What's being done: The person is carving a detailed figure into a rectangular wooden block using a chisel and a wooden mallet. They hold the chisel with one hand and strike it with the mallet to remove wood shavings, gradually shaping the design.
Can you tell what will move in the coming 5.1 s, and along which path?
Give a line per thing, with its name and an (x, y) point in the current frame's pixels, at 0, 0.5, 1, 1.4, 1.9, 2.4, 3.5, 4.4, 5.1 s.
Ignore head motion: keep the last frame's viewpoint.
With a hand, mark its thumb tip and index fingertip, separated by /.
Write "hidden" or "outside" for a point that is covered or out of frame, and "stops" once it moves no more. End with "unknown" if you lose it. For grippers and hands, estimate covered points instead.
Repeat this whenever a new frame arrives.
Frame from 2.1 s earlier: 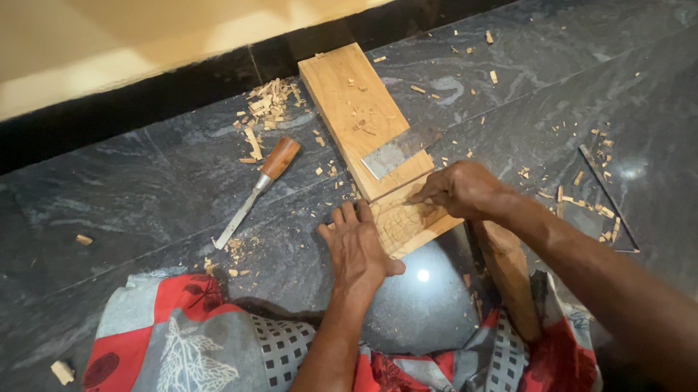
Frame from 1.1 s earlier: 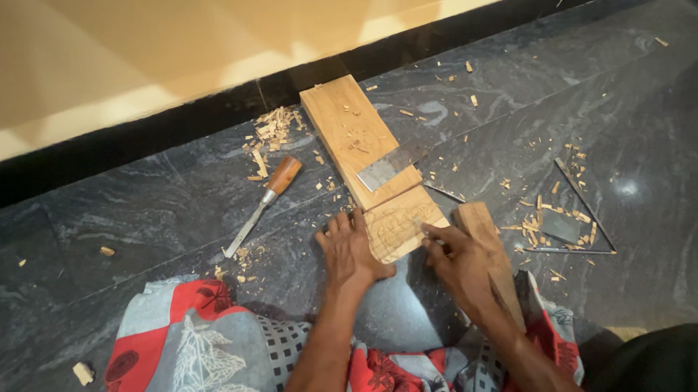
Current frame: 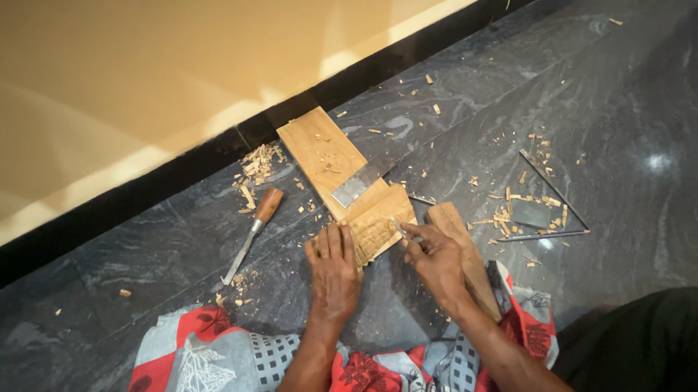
carved wooden block: (369, 229) (369, 242) (376, 238) (364, 249) (365, 245) (361, 241) (354, 275) (347, 298) (343, 296)
small thin carving chisel: (409, 236) (407, 231) (396, 235) (397, 222) (415, 213) (441, 220) (469, 243) (432, 259) (429, 277)
left hand: (357, 264)/(344, 221) (368, 281)/(342, 233) (368, 279)/(339, 227) (345, 284)/(325, 221) (354, 283)/(319, 223) (363, 275)/(311, 234) (355, 321)/(351, 260) (358, 345)/(327, 278) (414, 302)/(413, 286)
right hand: (405, 244)/(402, 228) (411, 236)/(404, 225) (395, 239)/(391, 227) (397, 226)/(395, 215) (420, 221)/(416, 211) (452, 231)/(445, 213) (479, 251)/(471, 240) (445, 260)/(438, 247) (422, 283)/(414, 243)

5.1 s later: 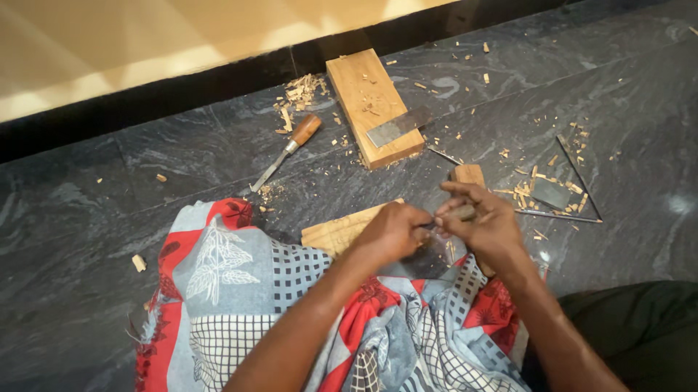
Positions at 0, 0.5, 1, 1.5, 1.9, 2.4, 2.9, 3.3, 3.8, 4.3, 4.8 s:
small thin carving chisel: (447, 219) (359, 163) (348, 186) (375, 205) (398, 221) (391, 216) stops
wooden block mallet: (471, 185) (471, 185) (476, 214) (472, 206) (461, 197) (455, 196) (454, 197) (455, 198) (457, 199) (456, 199) (461, 205)
left hand: (427, 239)/(430, 227) (370, 179)/(373, 169) (358, 182)/(358, 166) (454, 187)/(438, 169) (455, 207)/(443, 193) (428, 194)/(423, 181) (428, 194)/(422, 184) (430, 197)/(424, 190) (432, 198)/(429, 192) (431, 198)/(427, 194) (431, 199)/(429, 197)
right hand: (441, 220)/(441, 186) (481, 197)/(479, 187) (480, 221)/(490, 212) (467, 222)/(490, 216) (475, 216)/(489, 211) (464, 227)/(490, 208) (464, 227)/(489, 210) (466, 226)/(489, 210) (467, 221)/(489, 208) (470, 225)/(492, 211) (477, 238)/(495, 206)

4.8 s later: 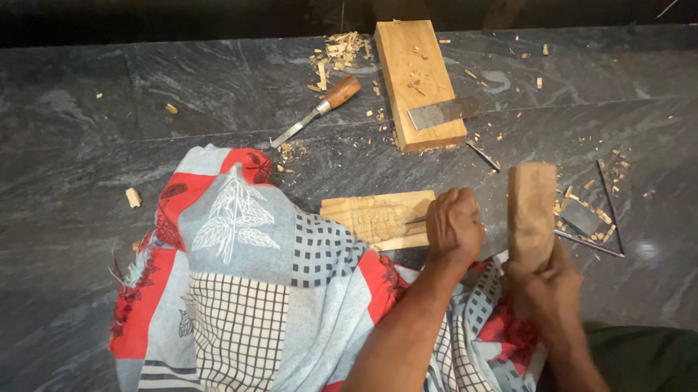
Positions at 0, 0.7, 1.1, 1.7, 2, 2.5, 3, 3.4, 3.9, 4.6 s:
small thin carving chisel: (424, 219) (424, 217) (422, 217) (419, 218) (419, 218) (416, 216) (425, 205) (433, 212) (426, 210) (422, 211)
wooden block mallet: (531, 223) (514, 218) (522, 215) (518, 210) (528, 205) (516, 201) (501, 199) (586, 204) (575, 202) (556, 201)
left hand: (472, 207)/(472, 205) (472, 207)/(471, 203) (471, 203)/(469, 201) (466, 202)/(465, 201) (466, 198)/(465, 197) (459, 196)/(459, 196) (446, 183)/(445, 176) (485, 204)/(480, 170) (470, 197)/(462, 167) (467, 194)/(461, 175)
right hand: (513, 258)/(537, 229) (499, 259)/(528, 218) (502, 251)/(545, 203) (513, 250)/(550, 197) (513, 248)/(560, 198) (514, 242)/(548, 190) (512, 237)/(535, 187) (549, 234)/(573, 212) (539, 236)/(561, 208) (531, 235)/(551, 208)

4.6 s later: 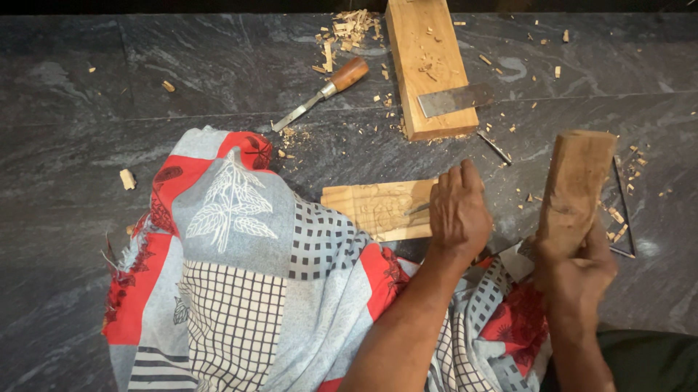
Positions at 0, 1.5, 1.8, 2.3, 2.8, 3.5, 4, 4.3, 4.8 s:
small thin carving chisel: (428, 206) (442, 206) (432, 207) (429, 208) (427, 209) (426, 208) (430, 211) (427, 207) (424, 206)
wooden block mallet: (571, 201) (570, 188) (572, 191) (565, 189) (521, 196) (526, 193) (551, 190) (549, 190) (523, 194)
left hand: (476, 190)/(471, 169) (496, 197)/(504, 191) (483, 198)/(484, 190) (476, 194)/(479, 187) (481, 203)/(481, 192) (482, 203)/(479, 185) (490, 200)/(485, 194) (485, 199)/(480, 191) (480, 190)/(477, 182)
right hand: (542, 236)/(565, 208) (537, 225)/(587, 179) (542, 228)/(580, 184) (538, 230)/(580, 183) (521, 236)/(551, 187) (520, 233)/(556, 182) (531, 233)/(573, 184) (528, 233)/(571, 184) (515, 231)/(553, 182)

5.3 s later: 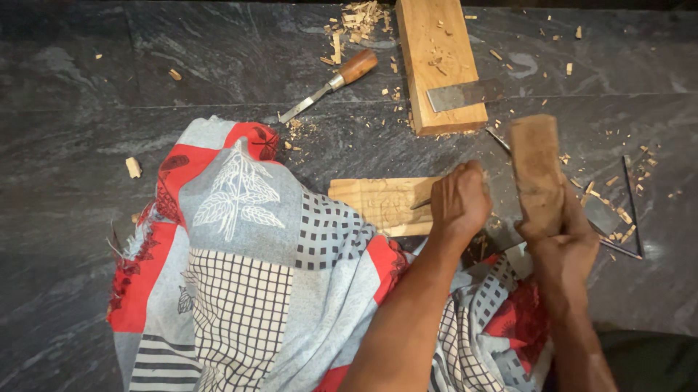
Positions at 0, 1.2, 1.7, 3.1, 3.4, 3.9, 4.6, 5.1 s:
carved wooden block: (389, 207) (389, 207) (389, 207) (389, 207) (389, 207) (389, 207) (391, 204) (414, 179)
small thin carving chisel: (429, 201) (422, 199) (422, 198) (435, 111) (414, 137) (598, 230) (558, 230) (567, 223)
wooden block mallet: (539, 183) (537, 182) (537, 180) (507, 190) (492, 211) (499, 220) stops
left hand: (480, 185)/(477, 178) (474, 167)/(470, 165) (474, 166)/(470, 162) (442, 141)/(446, 117) (430, 133)/(430, 118) (421, 227)/(404, 183) (388, 251)/(379, 170) (438, 193)/(408, 166)
right hand: (521, 221)/(559, 173) (521, 221)/(563, 175) (520, 222)/(562, 174) (499, 227)/(534, 183) (503, 221)/(544, 197) (599, 221)/(581, 225) (557, 223)/(545, 225) (563, 215)/(553, 217)

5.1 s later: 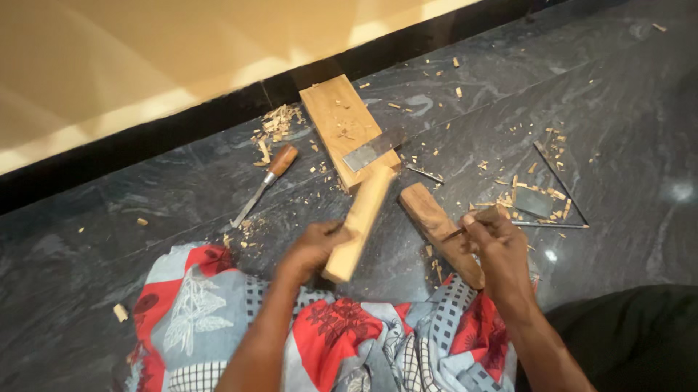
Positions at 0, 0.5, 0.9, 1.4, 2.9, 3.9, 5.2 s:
carved wooden block: (360, 223) (374, 213) (365, 217) (365, 213) (437, 192) (480, 241) (468, 242)
small thin carving chisel: (474, 223) (469, 231) (454, 221) (440, 219) (512, 200) (594, 188) (573, 187)
left hand: (359, 238)/(342, 219) (359, 253)/(344, 192) (345, 247)/(339, 192) (337, 231)/(339, 184) (413, 237)/(377, 183) (479, 276)/(460, 227) (464, 272)/(447, 226)
right hand: (467, 218)/(463, 222) (470, 224)/(465, 216) (454, 232)/(450, 216) (447, 233)/(443, 221) (492, 203)/(482, 199) (545, 192)/(532, 189) (538, 196)/(516, 196)

